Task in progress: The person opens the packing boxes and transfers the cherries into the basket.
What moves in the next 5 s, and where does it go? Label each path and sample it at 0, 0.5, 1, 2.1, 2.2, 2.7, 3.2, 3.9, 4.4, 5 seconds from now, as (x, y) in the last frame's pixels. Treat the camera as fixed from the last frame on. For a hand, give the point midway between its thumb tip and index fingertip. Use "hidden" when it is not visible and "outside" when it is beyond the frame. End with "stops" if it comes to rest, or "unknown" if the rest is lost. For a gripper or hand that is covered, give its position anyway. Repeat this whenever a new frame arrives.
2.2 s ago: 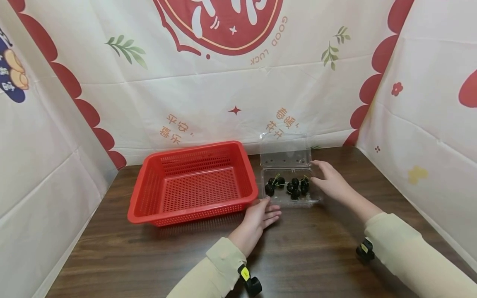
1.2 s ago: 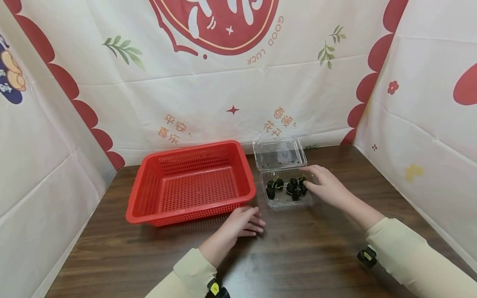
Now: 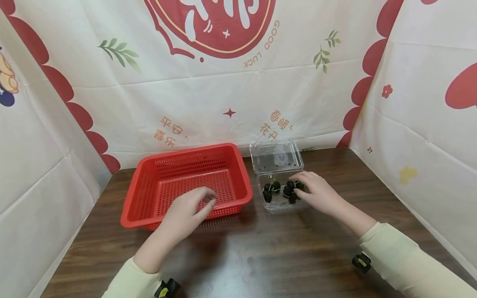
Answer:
red plastic basket: (188, 187) (188, 187) (188, 187) (191, 186) (191, 187) (197, 186) (203, 185) stops
left hand: (224, 200) (192, 189) (164, 178) (142, 189) (144, 190) (150, 186) stops
right hand: (299, 184) (295, 187) (293, 184) (291, 185) (291, 185) (289, 184) (284, 183) (281, 182) (282, 184) (282, 179)

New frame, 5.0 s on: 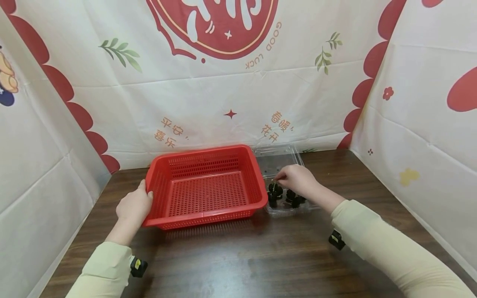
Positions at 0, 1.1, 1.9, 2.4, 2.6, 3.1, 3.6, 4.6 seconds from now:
pair of dark cherries: (274, 192) (271, 171) (255, 167) (247, 169) (243, 170) (238, 170) (234, 172) (232, 177)
right hand: (283, 181) (284, 161) (270, 158) (262, 160) (259, 161) (254, 163) (250, 166) (246, 172)

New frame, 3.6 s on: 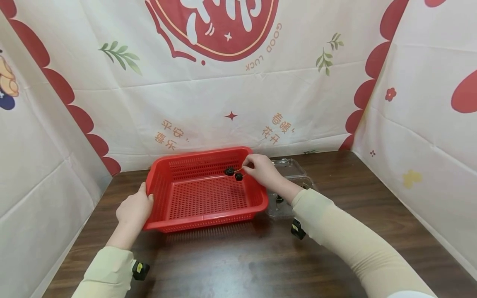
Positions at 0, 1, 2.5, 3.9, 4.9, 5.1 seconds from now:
pair of dark cherries: (234, 174) (233, 179) (240, 189) stops
right hand: (250, 168) (247, 174) (250, 182) (249, 182) (248, 175) (252, 171)

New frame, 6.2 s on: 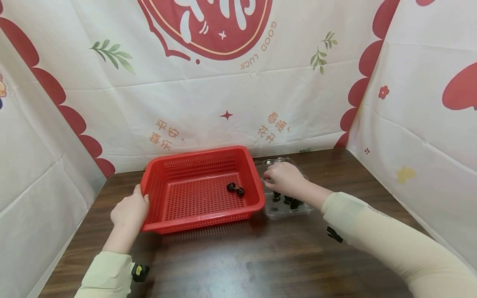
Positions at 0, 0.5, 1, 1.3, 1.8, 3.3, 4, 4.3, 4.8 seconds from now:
pair of dark cherries: (281, 196) (281, 196) (278, 196) (278, 197) (281, 197) (274, 175) (258, 169) (249, 170) (241, 177)
right hand: (274, 182) (283, 194) (287, 198) (288, 197) (292, 192) (284, 165) (269, 159) (262, 161) (252, 167)

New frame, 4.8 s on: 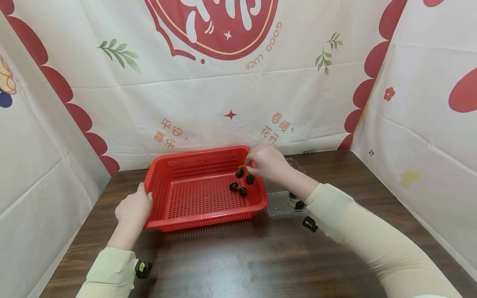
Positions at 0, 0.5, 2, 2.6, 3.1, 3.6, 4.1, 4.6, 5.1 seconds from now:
pair of dark cherries: (244, 176) (242, 181) (236, 189) (237, 193) (238, 195) (239, 195) stops
right hand: (255, 166) (252, 171) (243, 181) (244, 184) (246, 185) (246, 186) (242, 181) (245, 178) (252, 177)

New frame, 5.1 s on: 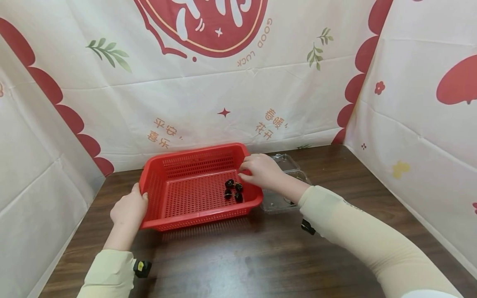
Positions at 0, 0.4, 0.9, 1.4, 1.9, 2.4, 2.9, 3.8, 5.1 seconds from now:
small bunch of dark cherries: (292, 185) (292, 185) (292, 185) (292, 185) (292, 185) (281, 196) (279, 197) (280, 196) (282, 186)
right hand: (247, 174) (255, 175) (268, 178) (280, 186) (289, 192) (292, 197) (293, 196) (294, 197) (283, 177)

